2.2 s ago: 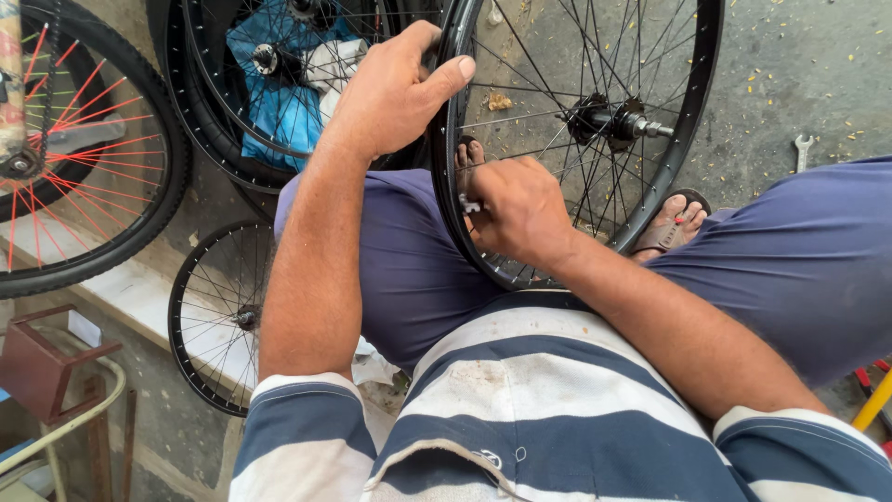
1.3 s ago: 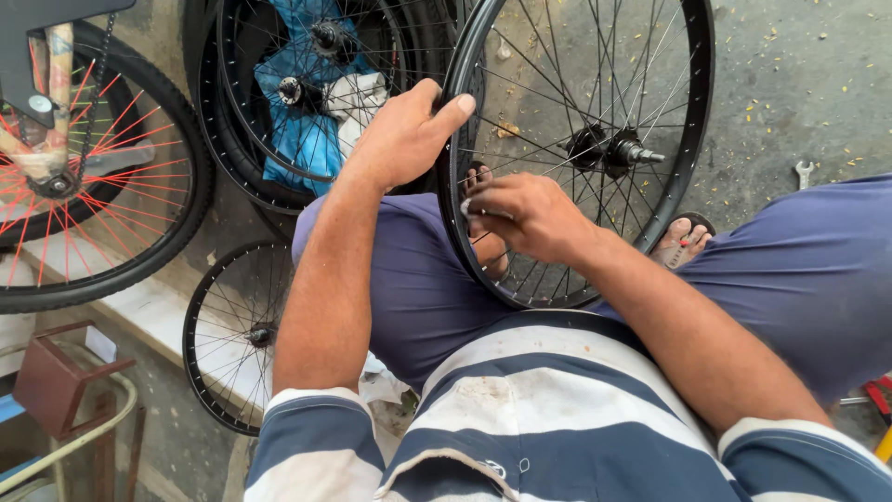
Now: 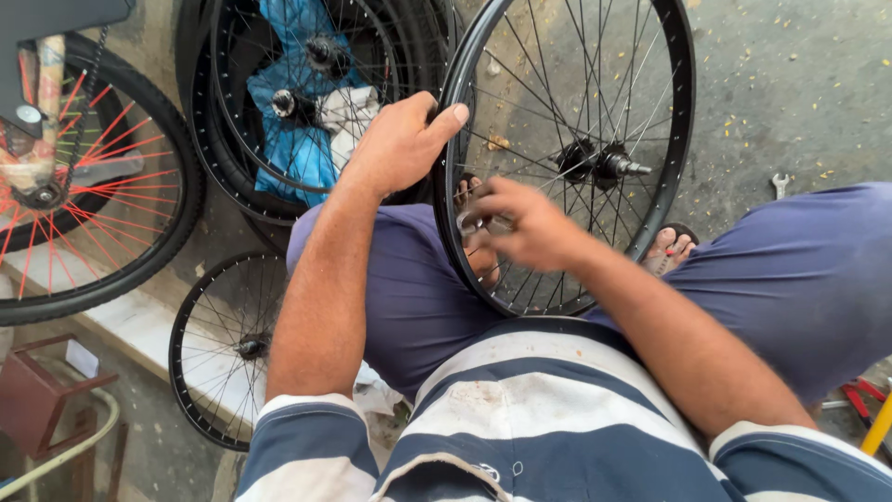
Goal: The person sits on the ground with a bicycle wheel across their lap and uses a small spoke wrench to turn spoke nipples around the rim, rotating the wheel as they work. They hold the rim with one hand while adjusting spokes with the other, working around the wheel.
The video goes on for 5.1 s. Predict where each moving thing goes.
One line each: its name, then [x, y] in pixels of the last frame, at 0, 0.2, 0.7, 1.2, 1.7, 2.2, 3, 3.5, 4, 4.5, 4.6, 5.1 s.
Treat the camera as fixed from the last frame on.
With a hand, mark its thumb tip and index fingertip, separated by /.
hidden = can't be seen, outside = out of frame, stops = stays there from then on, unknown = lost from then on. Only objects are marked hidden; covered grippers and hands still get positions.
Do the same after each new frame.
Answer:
small round silver spoke wrench: [467, 222] [470, 229] [469, 232] [464, 225] [470, 231] [473, 234] [475, 236] [468, 228] [470, 228] [471, 237] [475, 238] [473, 230]
right hand: [464, 247]/[456, 226] [488, 230]/[481, 207] [464, 245]/[458, 222] [470, 250]/[469, 232] [477, 227]/[477, 210] [471, 256]/[463, 224] [473, 263]/[464, 222] [480, 246]/[483, 223] [475, 229]/[481, 221] [484, 235]/[471, 210] [477, 265]/[469, 231] [471, 248]/[467, 222]

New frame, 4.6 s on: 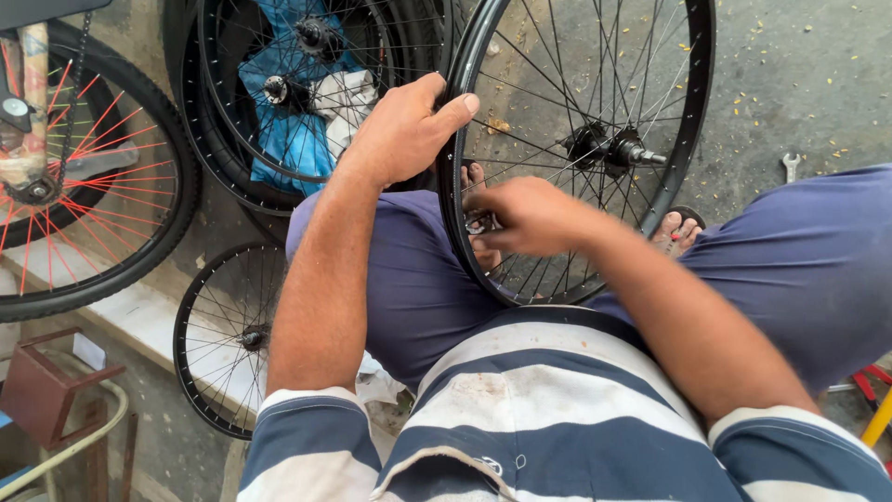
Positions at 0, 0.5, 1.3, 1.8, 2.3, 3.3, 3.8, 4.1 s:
left hand: [474, 98]/[442, 116] [471, 99]/[440, 114] [473, 99]/[437, 115] [481, 74]/[452, 73] [454, 131]/[424, 112] [462, 107]/[429, 113] [461, 91]/[431, 111] [469, 102]/[432, 112]
right hand: [479, 252]/[471, 216] [473, 234]/[468, 207] [477, 249]/[467, 211] [481, 241]/[480, 221] [489, 232]/[490, 216] [483, 234]/[474, 194] [477, 234]/[468, 203] [490, 225]/[478, 187]

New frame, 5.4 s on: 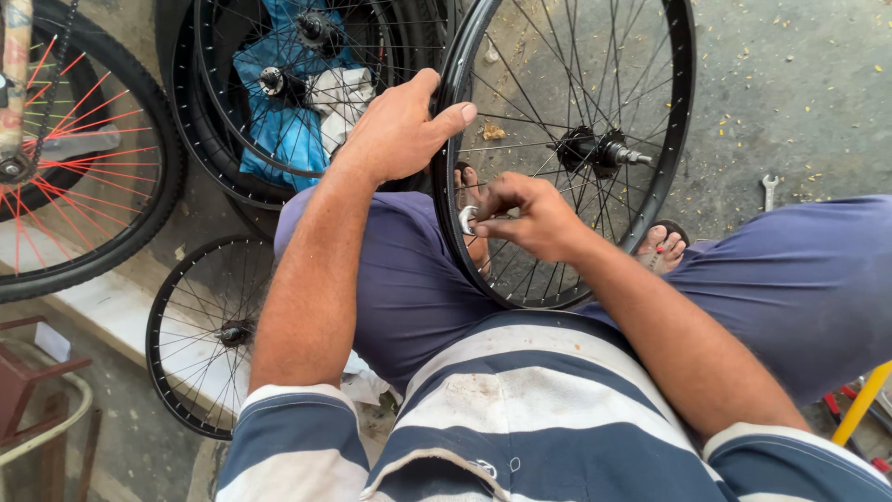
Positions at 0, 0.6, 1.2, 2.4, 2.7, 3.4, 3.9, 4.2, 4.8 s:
small round silver spoke wrench: [470, 219] [472, 222] [470, 222] [476, 197] [463, 208] [468, 207] [470, 212] stops
left hand: [470, 107]/[431, 110] [473, 113]/[438, 106] [474, 111]/[438, 100] [461, 115]/[431, 116] [466, 92]/[432, 118] [465, 86]/[435, 123] [471, 90]/[433, 126] [473, 98]/[434, 129] [473, 106]/[436, 129]
right hand: [467, 239]/[468, 225] [477, 244]/[468, 204] [474, 251]/[463, 201] [483, 216]/[481, 198] [467, 213]/[465, 211] [468, 237]/[459, 194] [471, 230]/[475, 212] [469, 236]/[464, 218] [464, 234]/[459, 207]

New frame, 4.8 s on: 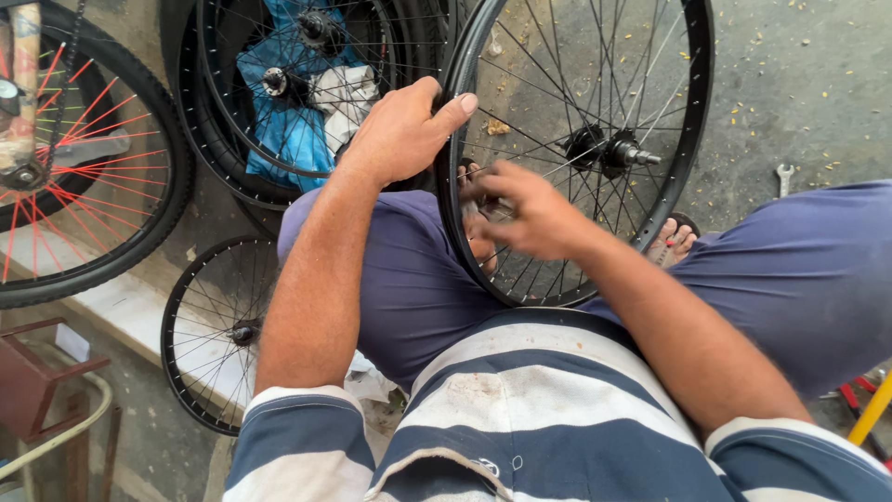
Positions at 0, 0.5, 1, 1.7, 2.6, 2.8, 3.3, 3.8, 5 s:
small round silver spoke wrench: [472, 212] [474, 206] [474, 210] [474, 208] [480, 227] [460, 208] [456, 202] [459, 200] [464, 209]
left hand: [471, 101]/[435, 125] [474, 99]/[435, 116] [474, 101]/[435, 119] [477, 104]/[441, 111] [460, 113]/[436, 120] [461, 101]/[432, 134] [455, 82]/[428, 135] [462, 86]/[434, 134] [467, 90]/[432, 134]
right hand: [465, 230]/[460, 203] [471, 227]/[481, 197] [477, 207]/[476, 184] [475, 223]/[487, 188] [490, 241]/[480, 224] [466, 220]/[466, 207] [472, 216]/[462, 192] [452, 225]/[445, 195] [474, 214]/[469, 204]

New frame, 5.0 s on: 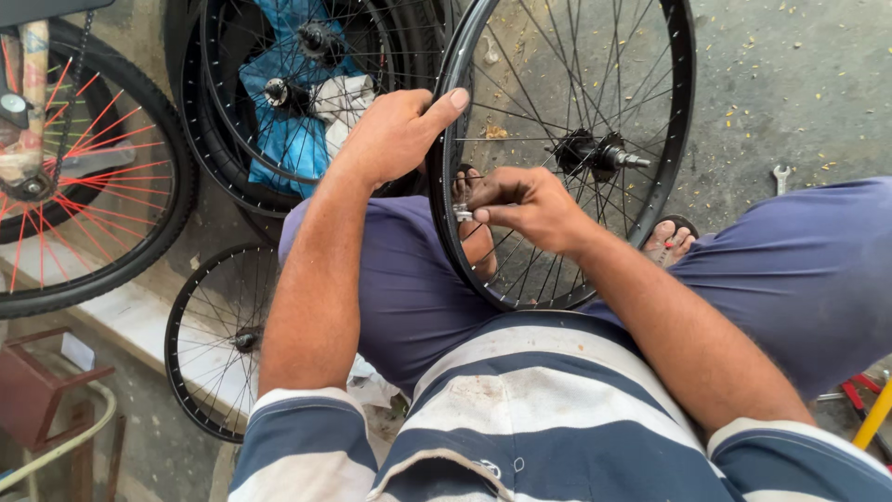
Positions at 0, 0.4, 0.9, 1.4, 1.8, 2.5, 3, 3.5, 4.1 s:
right hand: [472, 218]/[467, 209] [472, 220]/[465, 211] [481, 220]/[471, 203] [471, 226]/[461, 196] [470, 239]/[458, 196] [480, 228]/[483, 215] [458, 237]/[441, 211] [472, 221]/[474, 191] [477, 231]/[478, 218]

